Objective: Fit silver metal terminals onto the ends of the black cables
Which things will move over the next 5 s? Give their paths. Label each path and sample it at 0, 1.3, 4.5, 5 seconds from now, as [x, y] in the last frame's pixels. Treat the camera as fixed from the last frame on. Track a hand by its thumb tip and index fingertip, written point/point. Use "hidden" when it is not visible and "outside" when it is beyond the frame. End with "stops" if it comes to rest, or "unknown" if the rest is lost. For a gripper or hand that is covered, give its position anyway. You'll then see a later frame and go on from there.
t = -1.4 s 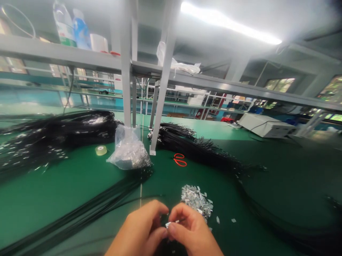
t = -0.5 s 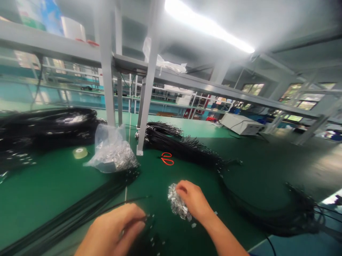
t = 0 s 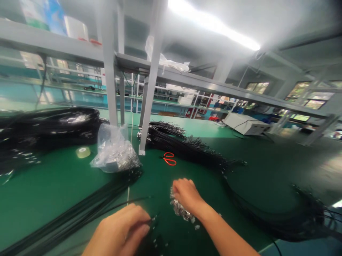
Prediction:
black cable: [151, 220] [155, 226] hidden hidden
black cable: hidden hidden [161, 225] [153, 228]
silver metal terminal: hidden hidden [171, 221] [162, 219]
left hand: [146, 223]/[150, 232] [141, 236]/[158, 227] [143, 235]/[158, 232] [139, 231]/[152, 234]
right hand: [175, 192]/[175, 194] [163, 221]/[165, 218] [170, 219]/[171, 222] [163, 215]/[162, 218]

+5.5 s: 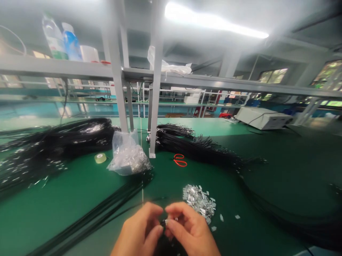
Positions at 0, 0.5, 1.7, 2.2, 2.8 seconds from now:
black cable: [162, 225] [169, 222] hidden hidden hidden
black cable: hidden hidden [169, 218] [172, 220] [172, 225]
left hand: [158, 226]/[163, 216] [160, 227]/[165, 228] [165, 221]/[168, 227] [166, 222]/[170, 226] [163, 230]/[171, 233]
right hand: [168, 218]/[167, 210] [174, 214]/[175, 227] [195, 216]/[190, 217] [191, 196]/[186, 195] [185, 211]/[186, 214]

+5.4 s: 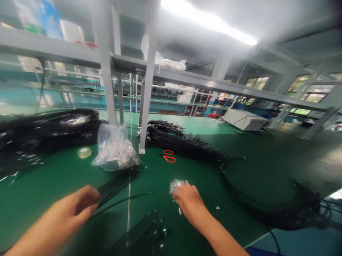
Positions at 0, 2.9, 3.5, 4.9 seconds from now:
silver metal terminal: hidden [177, 200] [173, 213] [160, 218]
right hand: [179, 199]/[175, 201] [177, 201]/[176, 204] [171, 214]/[172, 217] [161, 217]/[158, 221]

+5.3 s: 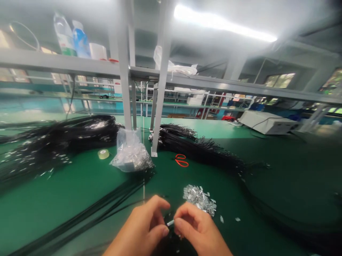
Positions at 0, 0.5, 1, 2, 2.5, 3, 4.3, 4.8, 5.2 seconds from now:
black cable: [166, 226] [149, 227] hidden hidden hidden hidden hidden hidden hidden
black cable: hidden hidden hidden [170, 213] [176, 221] [171, 226] hidden hidden hidden
silver metal terminal: hidden hidden hidden hidden [187, 216] [178, 224] hidden hidden hidden
left hand: [163, 230]/[170, 213] [145, 232]/[147, 233] [111, 217]/[116, 217] [159, 215]/[168, 216] unknown
right hand: [172, 220]/[172, 221] [173, 215]/[181, 232] [188, 222]/[187, 223] [190, 196]/[183, 195] [190, 217]/[188, 212] [179, 225]/[177, 222] [199, 194]/[195, 197] [197, 191]/[191, 193] [190, 203]/[189, 201]

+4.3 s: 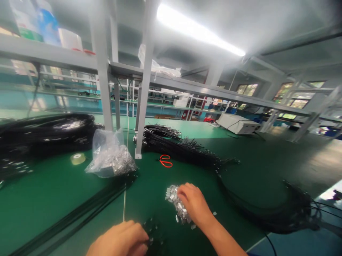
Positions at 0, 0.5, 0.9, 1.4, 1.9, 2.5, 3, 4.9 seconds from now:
black cable: hidden hidden hidden [151, 230] [150, 228] [150, 228] [143, 231] hidden
silver metal terminal: hidden hidden hidden [162, 217] [164, 217] [160, 221] [148, 227] hidden
right hand: [182, 193]/[177, 196] [179, 191]/[173, 193] [171, 204]/[171, 202] [165, 214]/[166, 212] [165, 215]/[167, 212] [160, 218]/[162, 219] [149, 228]/[150, 227] [159, 226]/[158, 224]

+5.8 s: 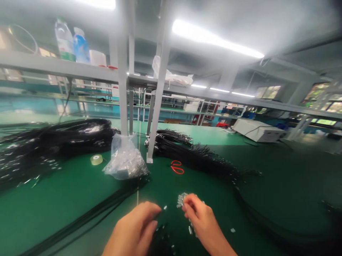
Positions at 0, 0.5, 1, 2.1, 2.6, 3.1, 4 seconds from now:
black cable: [161, 210] [169, 238] [166, 240] hidden hidden hidden hidden
silver metal terminal: hidden [179, 230] [174, 237] hidden hidden hidden hidden
black cable: hidden hidden hidden hidden hidden [166, 240] [159, 251]
silver metal terminal: hidden hidden hidden hidden hidden [182, 225] [164, 248]
right hand: [187, 204]/[182, 209] [180, 226]/[179, 228] [173, 234]/[170, 237] [162, 247]/outside [197, 218]/[193, 218] [184, 222]/[183, 220] [162, 252]/[162, 246]

